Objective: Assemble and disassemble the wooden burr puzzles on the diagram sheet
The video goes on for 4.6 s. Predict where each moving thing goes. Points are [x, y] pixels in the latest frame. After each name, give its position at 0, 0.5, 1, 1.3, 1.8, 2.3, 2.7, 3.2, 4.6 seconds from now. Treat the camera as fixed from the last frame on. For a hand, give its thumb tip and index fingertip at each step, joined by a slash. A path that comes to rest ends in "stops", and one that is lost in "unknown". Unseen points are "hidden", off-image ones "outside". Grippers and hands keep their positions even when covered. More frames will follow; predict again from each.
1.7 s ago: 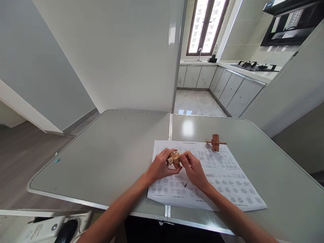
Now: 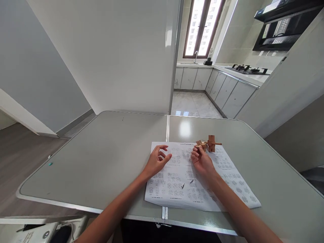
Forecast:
right hand: [199, 143]/[198, 148] [182, 150]/[181, 155] [177, 153]/[179, 160] [177, 153]/[179, 160] [177, 154]/[179, 160] stops

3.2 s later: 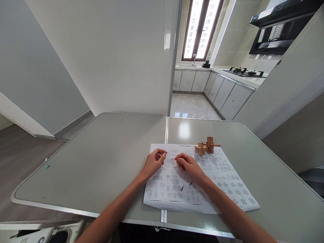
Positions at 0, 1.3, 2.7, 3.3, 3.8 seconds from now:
brown flat-slat cross puzzle: [210, 144] hidden [188, 144] [169, 162] [169, 162]
left hand: [167, 153]/[167, 155] [167, 154]/[167, 155] [169, 156]/[168, 155] [177, 174]/[174, 151] [178, 174]/[174, 153]

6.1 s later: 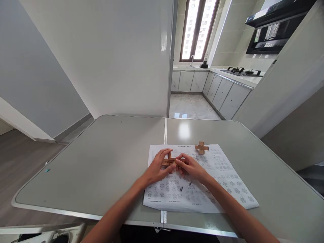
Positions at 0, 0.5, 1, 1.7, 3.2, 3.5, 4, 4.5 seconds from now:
left hand: [175, 166]/[175, 152] [172, 162]/[175, 158] [174, 171]/[170, 148] [175, 171]/[169, 149] [173, 167]/[163, 148] [174, 169]/[164, 148] [174, 168]/[165, 148] [175, 172]/[168, 150]
right hand: [176, 159]/[177, 163] [178, 157]/[179, 160] [179, 161]/[177, 159] [178, 162]/[175, 161] [175, 164]/[180, 148] [174, 167]/[174, 152] [176, 163]/[174, 151] [177, 162]/[174, 163]

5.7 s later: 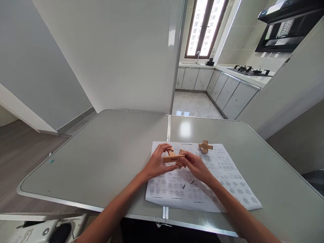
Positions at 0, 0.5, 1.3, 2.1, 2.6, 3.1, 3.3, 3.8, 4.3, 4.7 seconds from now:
brown notched wooden slat: [171, 153] [169, 148] [168, 153] [168, 152] [160, 148] [153, 144] stops
brown notched wooden slat: [181, 154] [181, 154] [181, 154] [173, 155] [166, 148] [159, 145] stops
brown slotted wooden slat: [173, 159] [181, 163] [185, 163] [179, 161] [169, 154] [162, 152] [159, 151] stops
left hand: [177, 167]/[174, 148] [166, 151]/[167, 150] [168, 154]/[167, 150] [170, 157]/[170, 150] [169, 157]/[170, 147] [166, 155]/[171, 151] [172, 161]/[176, 161] [172, 164]/[177, 163] stops
right hand: [182, 157]/[178, 161] [188, 157]/[184, 161] [187, 150]/[189, 158] [182, 155]/[179, 153] [179, 162]/[172, 158] [178, 164]/[173, 158] [177, 163]/[172, 159] [177, 161]/[173, 159] [191, 150]/[197, 141] [194, 149]/[204, 140]

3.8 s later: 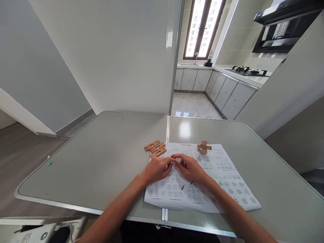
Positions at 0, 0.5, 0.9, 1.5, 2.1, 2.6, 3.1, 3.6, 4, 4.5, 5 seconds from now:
light wooden block burr puzzle: [204, 147] [204, 147] [205, 146] [195, 145] [176, 159] [172, 160] [172, 160] [172, 158] [172, 161] [172, 172] [171, 166]
light notched wooden block: hidden hidden hidden hidden hidden hidden hidden hidden [176, 160] [186, 154] [183, 159]
left hand: [171, 165]/[176, 164] [171, 165]/[175, 165] [170, 165]/[176, 165] [170, 163]/[175, 163] [179, 171]/[178, 151] [178, 171]/[174, 154] [178, 168]/[171, 156] [177, 166]/[174, 152] [178, 170]/[177, 156] [175, 161]/[177, 153] [170, 153]/[171, 148]
right hand: [176, 163]/[172, 160] [190, 150]/[196, 142] [193, 150]/[203, 140] [192, 145]/[193, 144] [183, 156]/[184, 164] [179, 157]/[176, 158] [176, 164]/[178, 163] [177, 162]/[180, 162] [175, 167]/[175, 156] [182, 152]/[185, 159] [178, 156]/[185, 163]

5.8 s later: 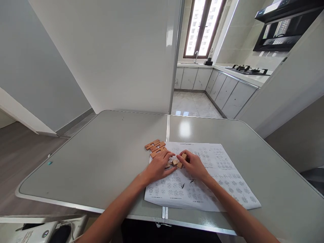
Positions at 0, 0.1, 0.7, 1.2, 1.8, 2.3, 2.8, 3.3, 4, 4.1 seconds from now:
light wooden block burr puzzle: [173, 163] [173, 163] [167, 157] [173, 161] [168, 158] [164, 155] stops
light notched wooden block: [182, 161] [181, 161] [181, 162] [175, 162] [170, 157] [167, 153] stops
left hand: [177, 168]/[177, 158] [175, 168]/[176, 157] [170, 158]/[170, 149] [177, 166]/[177, 159] [173, 164]/[175, 163] [175, 171]/[178, 171] [175, 171]/[178, 172] [175, 169]/[177, 171] [168, 160]/[172, 160] [163, 152]/[165, 150]
right hand: [178, 155]/[180, 159] [177, 156]/[180, 159] [178, 158]/[178, 153] [178, 157]/[175, 156] [179, 156]/[178, 158] [177, 164]/[174, 165] [177, 167]/[172, 166] [177, 167]/[172, 166] [175, 164]/[171, 165] [174, 164]/[171, 165]

